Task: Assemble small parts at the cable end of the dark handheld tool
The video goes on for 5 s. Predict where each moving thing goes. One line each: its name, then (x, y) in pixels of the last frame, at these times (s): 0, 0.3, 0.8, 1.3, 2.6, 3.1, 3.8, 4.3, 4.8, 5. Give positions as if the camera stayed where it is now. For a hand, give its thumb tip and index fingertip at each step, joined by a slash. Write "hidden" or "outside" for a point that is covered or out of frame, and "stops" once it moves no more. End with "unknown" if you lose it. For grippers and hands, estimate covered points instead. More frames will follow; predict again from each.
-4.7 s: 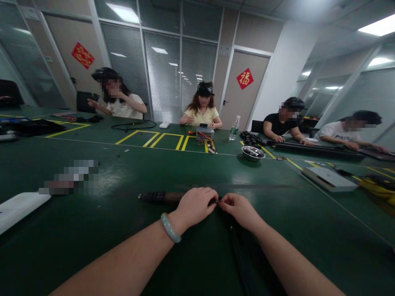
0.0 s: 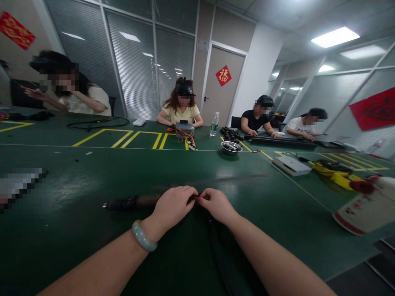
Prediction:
dark handheld electric screwdriver with cable: (154, 201) (153, 201) (154, 201) (154, 202) (305, 204) (306, 205) (287, 188) (191, 192) (167, 193) (166, 193)
left hand: (193, 201)/(196, 198) (194, 201)/(197, 199) (194, 201)/(196, 199) (195, 203)/(197, 197) (195, 202)/(193, 188) (195, 202)/(193, 188) (194, 202)/(192, 187) (196, 195)/(197, 174) (196, 204)/(200, 186) (196, 203)/(200, 187)
right hand: (199, 199)/(201, 203) (199, 199)/(201, 203) (198, 199)/(200, 203) (197, 199)/(198, 200) (340, 235)/(345, 245) (324, 223)/(348, 226) (299, 198)/(304, 192) (204, 198)/(202, 185) (217, 209)/(221, 190) (232, 216)/(232, 210)

